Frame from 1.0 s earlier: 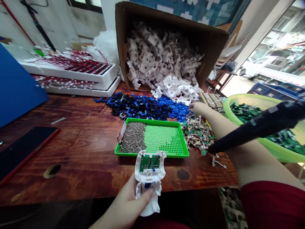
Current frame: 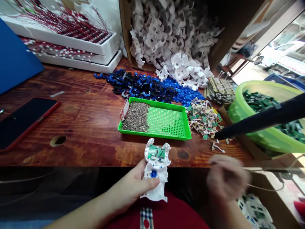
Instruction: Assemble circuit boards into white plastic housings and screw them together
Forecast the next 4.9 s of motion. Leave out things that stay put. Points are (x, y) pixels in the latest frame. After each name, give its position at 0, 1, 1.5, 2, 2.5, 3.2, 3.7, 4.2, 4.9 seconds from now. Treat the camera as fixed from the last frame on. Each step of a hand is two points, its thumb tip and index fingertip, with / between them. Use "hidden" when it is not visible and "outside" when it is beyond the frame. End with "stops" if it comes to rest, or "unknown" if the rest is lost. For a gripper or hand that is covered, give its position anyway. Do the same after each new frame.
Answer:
white plastic housing with circuit board: (156, 169) (151, 163) (151, 170) stops
small green circuit board with wire: hidden hidden hidden (211, 157) (168, 165) (166, 156) (161, 149) (179, 144) (170, 149)
left hand: (162, 179)/(162, 161) (147, 183)/(154, 176) unknown
right hand: (217, 164)/(216, 157) (218, 153)/(225, 147) (210, 150)/(219, 145) (207, 167)/(210, 166) (175, 175)/(177, 170) (172, 164)/(170, 153) (173, 161)/(167, 153) (182, 155)/(185, 146) unknown

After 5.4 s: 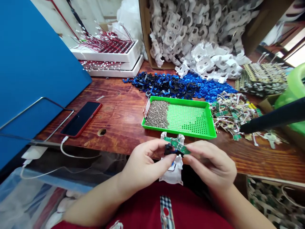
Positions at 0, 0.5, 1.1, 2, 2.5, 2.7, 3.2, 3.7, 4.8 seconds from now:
small green circuit board with wire: (179, 147) (176, 147) (173, 146) (173, 148) (169, 147) (170, 145) (182, 137) (177, 155) (176, 156)
small black plastic bracket: (172, 150) (171, 151) (170, 152) (171, 154) (169, 153) (171, 151) (182, 141) (177, 160) (177, 162)
left hand: (175, 156)/(178, 149) (177, 157)/(181, 148) (171, 151)/(177, 153) (173, 154)/(177, 151) (170, 150)/(172, 145) (171, 147)/(171, 143) (158, 183)/(157, 181) (177, 179)/(183, 170) (175, 180)/(175, 148)
right hand: (186, 160)/(188, 149) (184, 159)/(183, 150) (181, 157)/(174, 146) (180, 158)/(174, 154) (175, 163)/(172, 147) (173, 161)/(175, 143) (184, 147)/(186, 133) (182, 170)/(179, 153) (184, 171)/(182, 155)

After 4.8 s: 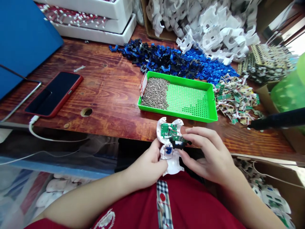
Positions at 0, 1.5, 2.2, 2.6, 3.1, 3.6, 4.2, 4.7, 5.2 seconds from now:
white plastic housing with circuit board: (170, 146) (170, 136) (171, 135) (166, 131) (170, 132) (172, 138) (172, 140) (167, 138) (167, 138)
black electric screwdriver: (279, 120) (279, 120) (279, 120) (279, 120) (279, 120) (279, 120) (279, 120) (279, 120) (280, 91)
small green circuit board with wire: (177, 138) (169, 145) (169, 145) (166, 142) (167, 143) (170, 147) (169, 148) (168, 144) (168, 144)
small black plastic bracket: (178, 144) (169, 149) (169, 148) (166, 145) (166, 146) (170, 150) (170, 151) (169, 147) (169, 147)
left hand: (175, 162)/(174, 131) (170, 148)/(171, 133) (170, 148)/(172, 134) (167, 145)/(167, 133) (169, 146)/(170, 136) (169, 152)/(173, 142) (176, 153)/(177, 140) (179, 150)/(176, 137) (180, 149)/(176, 134)
right hand: (184, 153)/(185, 137) (184, 152)/(181, 140) (178, 149)/(176, 147) (171, 151)/(167, 143) (173, 154)/(170, 148) (176, 151)/(169, 142) (176, 154)/(169, 143) unknown

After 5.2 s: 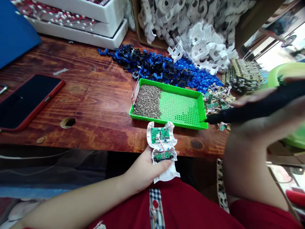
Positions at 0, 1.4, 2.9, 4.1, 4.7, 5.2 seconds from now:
black electric screwdriver: (262, 107) (250, 111) (242, 80) hidden (239, 155) (231, 161)
left hand: (175, 162)/(170, 144) (173, 162)/(167, 144) (173, 164)/(169, 147) (171, 162)/(167, 144) (171, 160)/(167, 146) (170, 160)/(166, 147)

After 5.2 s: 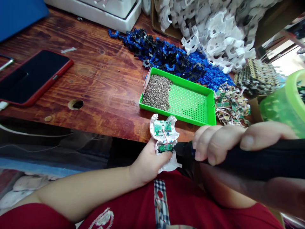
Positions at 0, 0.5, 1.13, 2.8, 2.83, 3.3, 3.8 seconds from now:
black electric screwdriver: (250, 156) (282, 84) (268, 59) hidden hidden (255, 154) (291, 67)

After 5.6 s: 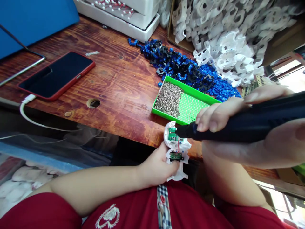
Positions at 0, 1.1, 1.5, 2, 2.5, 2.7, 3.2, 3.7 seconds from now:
white plastic housing with circuit board: (177, 151) (174, 151) (174, 150) (174, 149) (204, 136) (230, 140) (243, 137) (200, 141)
black electric screwdriver: (248, 120) (287, 87) (281, 87) (283, 95) outside outside hidden outside
small green circuit board with wire: (176, 156) (174, 156) (174, 155) (174, 153) (205, 143) (228, 146) (241, 142) (200, 147)
small black plastic bracket: (177, 160) (174, 161) (175, 159) (175, 158) (205, 148) (228, 150) (240, 146) (200, 152)
left hand: (183, 166)/(183, 140) (182, 170)/(180, 144) (185, 168)/(180, 146) (184, 164)/(180, 143) (221, 157)/(214, 138) (244, 160)/(240, 136) (253, 151)/(251, 134) (212, 157)/(203, 143)

